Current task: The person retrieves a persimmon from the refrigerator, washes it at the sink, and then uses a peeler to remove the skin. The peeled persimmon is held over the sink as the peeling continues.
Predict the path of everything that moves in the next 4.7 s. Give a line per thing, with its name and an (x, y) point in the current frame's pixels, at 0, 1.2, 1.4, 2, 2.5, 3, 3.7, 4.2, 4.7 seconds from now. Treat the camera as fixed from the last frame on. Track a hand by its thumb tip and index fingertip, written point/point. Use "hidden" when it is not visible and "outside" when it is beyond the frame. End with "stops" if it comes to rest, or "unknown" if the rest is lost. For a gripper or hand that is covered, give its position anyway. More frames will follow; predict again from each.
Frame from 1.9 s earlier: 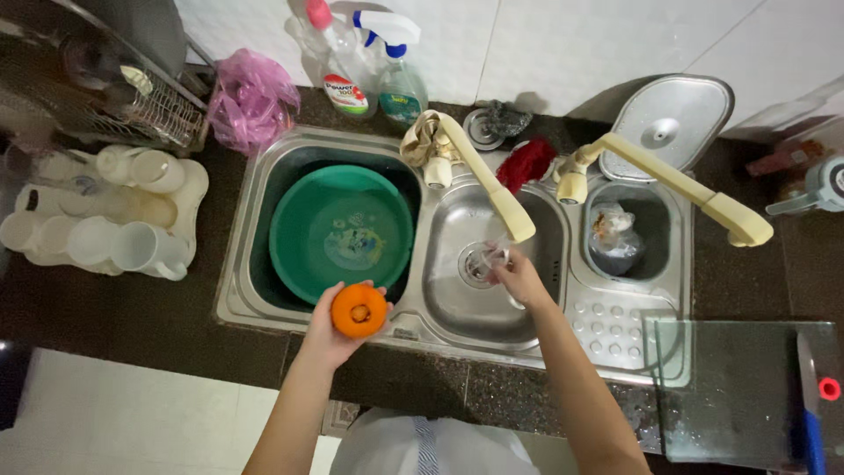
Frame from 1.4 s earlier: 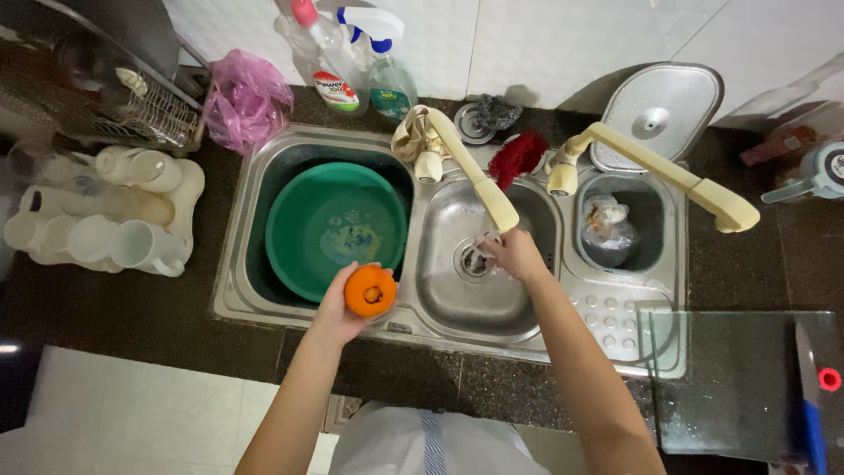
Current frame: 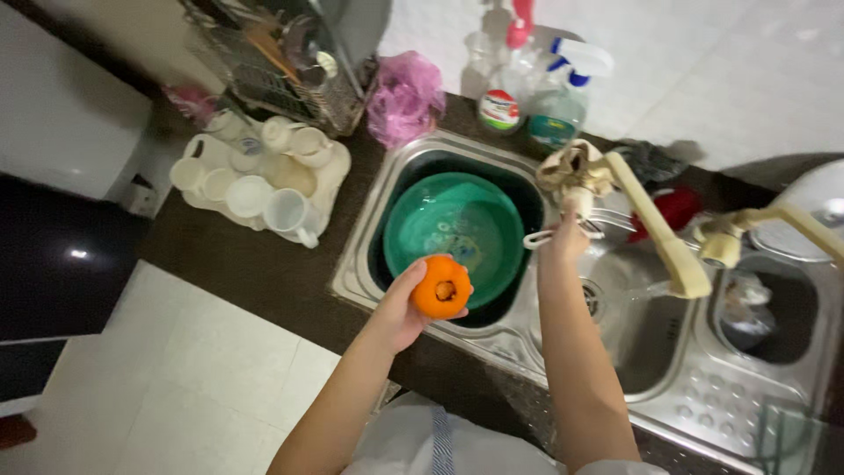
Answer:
orange persimmon: (442, 288) (530, 323) (616, 351) (816, 417) (829, 392) (726, 371) (749, 380) (843, 360) outside
white vegetable peeler: (559, 235) (666, 403) (713, 422) outside outside outside outside outside outside
cream swivel faucet spout: (799, 222) (799, 222) (799, 222) (799, 222) (799, 222) (837, 270) (780, 263) stops
left hand: (419, 262)/(448, 259) (527, 294)/(543, 289) (612, 323)/(631, 320) (829, 406)/(829, 381) (842, 376)/(838, 355) (722, 355)/(719, 330) (742, 360)/(741, 335) outside outside
right hand: (576, 201)/(570, 208) (682, 413)/(663, 404) (720, 419)/(722, 408) outside outside outside outside outside outside/(843, 359)

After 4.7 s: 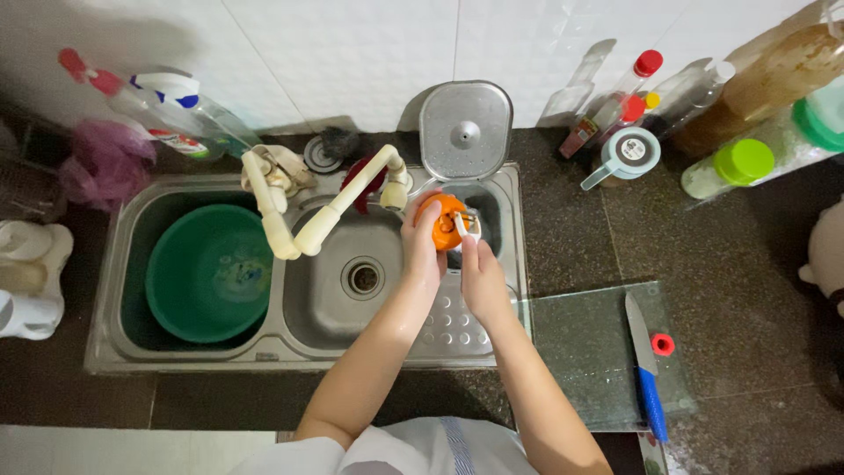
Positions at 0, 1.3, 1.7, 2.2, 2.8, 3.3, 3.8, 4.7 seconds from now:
orange persimmon: (443, 220) (445, 204) (441, 184) (452, 181) (452, 206) (454, 218) (455, 219) (454, 184)
white vegetable peeler: (468, 228) (472, 209) (442, 230) (447, 240) (498, 204) (475, 219) (473, 222) (454, 238)
left hand: (434, 206)/(437, 192) (429, 181)/(445, 176) (420, 165)/(431, 159) (424, 165)/(438, 164) (436, 189)/(442, 177) (447, 189)/(455, 189) (445, 187)/(454, 188) (425, 168)/(435, 161)
right hand: (470, 239)/(463, 248) (473, 216)/(463, 232) (448, 232)/(434, 246) (449, 225)/(440, 245) (496, 212)/(488, 230) (469, 224)/(481, 238) (468, 228)/(479, 244) (454, 233)/(443, 261)

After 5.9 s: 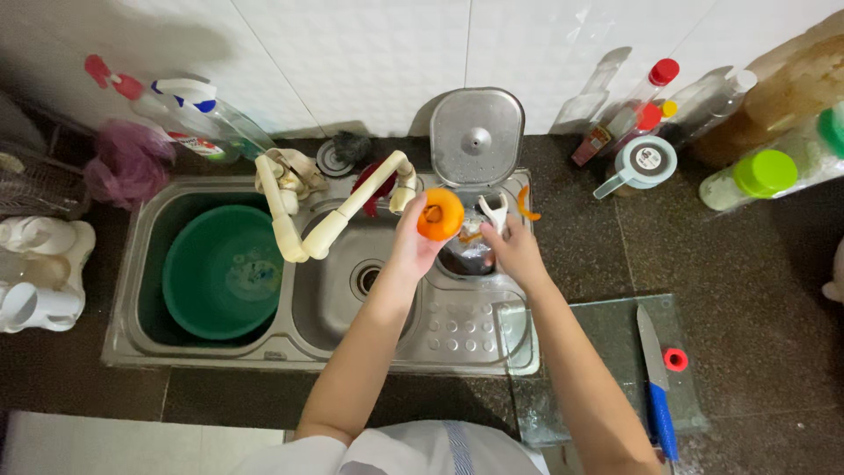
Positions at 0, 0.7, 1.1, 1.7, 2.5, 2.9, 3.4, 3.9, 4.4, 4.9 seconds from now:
orange persimmon: (439, 214) (443, 199) (445, 189) (453, 205) (448, 197) (435, 195) (435, 212) (436, 215) (446, 193) (443, 191)
white vegetable peeler: (496, 218) (443, 243) (500, 240) (469, 228) (458, 256) (497, 237) (480, 232) (466, 230) (450, 236) (450, 236)
left hand: (418, 195)/(436, 191) (414, 179)/(431, 176) (429, 177)/(433, 167) (426, 191)/(435, 182) (414, 187)/(434, 179) (425, 190)/(426, 178) (434, 213)/(430, 193) (433, 215)/(436, 192) (440, 193)/(442, 185) (432, 186)/(440, 180)
right hand: (484, 225)/(487, 228) (442, 247)/(441, 259) (502, 222)/(486, 246) (467, 234)/(467, 255) (454, 239)/(453, 270) (500, 218)/(487, 243) (482, 225)/(478, 250) (465, 237)/(470, 257) (448, 242)/(448, 251) (452, 239)/(453, 258)

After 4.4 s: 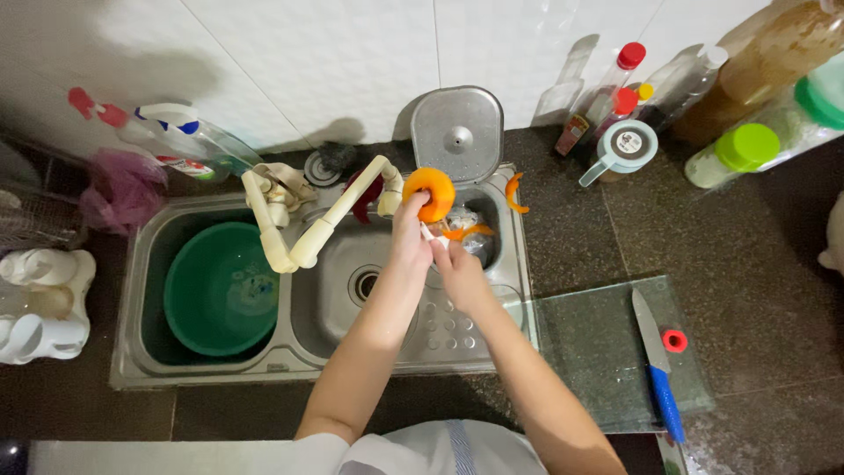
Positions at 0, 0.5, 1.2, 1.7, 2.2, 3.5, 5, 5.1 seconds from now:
orange persimmon: (430, 195) (427, 193) (437, 212) (438, 222) (436, 228) (425, 204) (413, 218) (414, 217)
white vegetable peeler: (437, 237) (437, 237) (455, 216) (444, 234) (443, 241) (453, 250) (464, 219) (453, 227)
left hand: (423, 195)/(425, 187) (416, 189)/(423, 183) (407, 202)/(427, 190) (410, 205)/(425, 199) (408, 206)/(423, 205) (394, 188)/(408, 179) (383, 196)/(412, 194) (382, 196)/(413, 194)
right hand: (434, 243)/(436, 252) (438, 240)/(442, 259) (449, 227)/(470, 239) (439, 243)/(459, 252) (438, 256)/(458, 258) (451, 253)/(449, 259) (459, 228)/(466, 237) (451, 236)/(458, 253)

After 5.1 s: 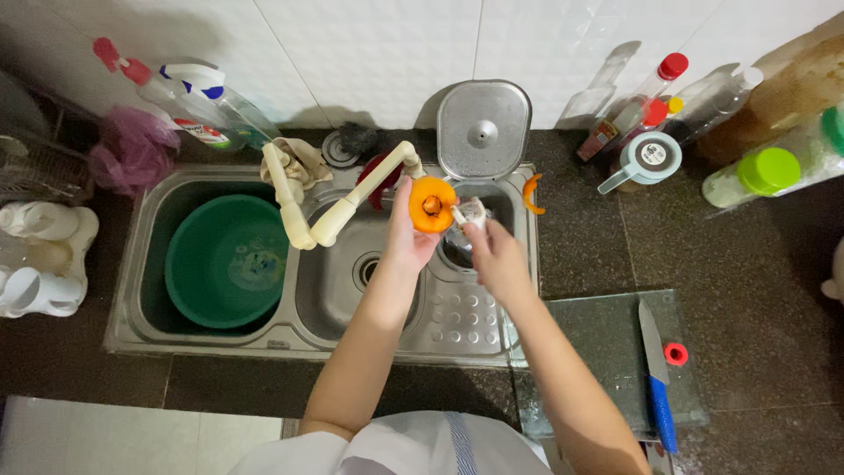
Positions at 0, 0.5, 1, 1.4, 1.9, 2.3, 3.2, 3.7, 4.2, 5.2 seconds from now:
orange persimmon: (433, 205) (444, 195) (444, 188) (441, 186) (438, 191) (439, 185) (445, 205) (448, 184) (453, 180) (444, 188)
white vegetable peeler: (472, 218) (446, 240) (481, 216) (452, 245) (479, 218) (445, 235) (477, 211) (447, 236) (475, 210) (516, 220)
left hand: (403, 181)/(433, 181) (409, 184)/(429, 175) (421, 174)/(424, 161) (415, 175)/(420, 165) (430, 181)/(448, 174) (428, 178)/(436, 170) (435, 196)/(453, 187) (436, 183)/(439, 174) (442, 178)/(450, 169) (424, 178)/(445, 174)
right hand: (469, 227)/(474, 245) (445, 241)/(439, 259) (487, 211)/(477, 236) (448, 232)/(442, 257) (487, 210)/(477, 232) (447, 234)/(442, 241) (473, 214)/(472, 230) (446, 240)/(441, 254) (473, 214)/(471, 226) (526, 206)/(504, 222)

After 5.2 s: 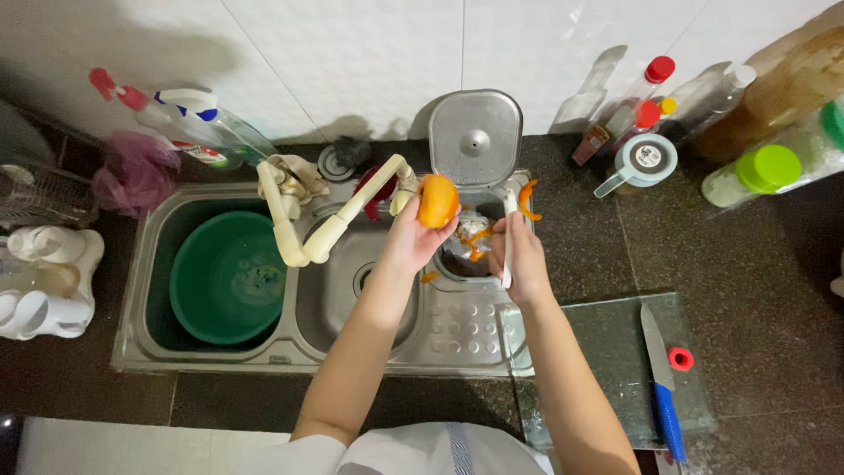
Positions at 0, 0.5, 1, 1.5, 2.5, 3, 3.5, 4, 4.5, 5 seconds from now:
orange persimmon: (438, 201) (437, 217) (437, 218) (446, 217) (449, 201) (432, 201) (437, 209) (429, 195) (434, 210) (429, 208)
white vegetable peeler: (509, 231) (475, 236) (467, 241) (475, 240) (452, 250) (494, 246) (464, 218) (471, 249) (458, 219) (443, 247)
left hand: (417, 191)/(439, 187) (421, 216)/(441, 198) (448, 227)/(439, 194) (459, 224)/(445, 193) (435, 191)/(444, 182) (430, 191)/(422, 188) (442, 196)/(433, 185) (416, 180)/(425, 177) (427, 197)/(439, 192) (413, 193)/(429, 196)
right hand: (518, 217)/(497, 233) (481, 224)/(468, 242) (471, 223)/(460, 251) (483, 225)/(469, 251) (448, 249)/(440, 260) (493, 228)/(486, 255) (468, 215)/(466, 243) (476, 235)/(465, 258) (460, 216)/(457, 236) (442, 250)/(437, 258)

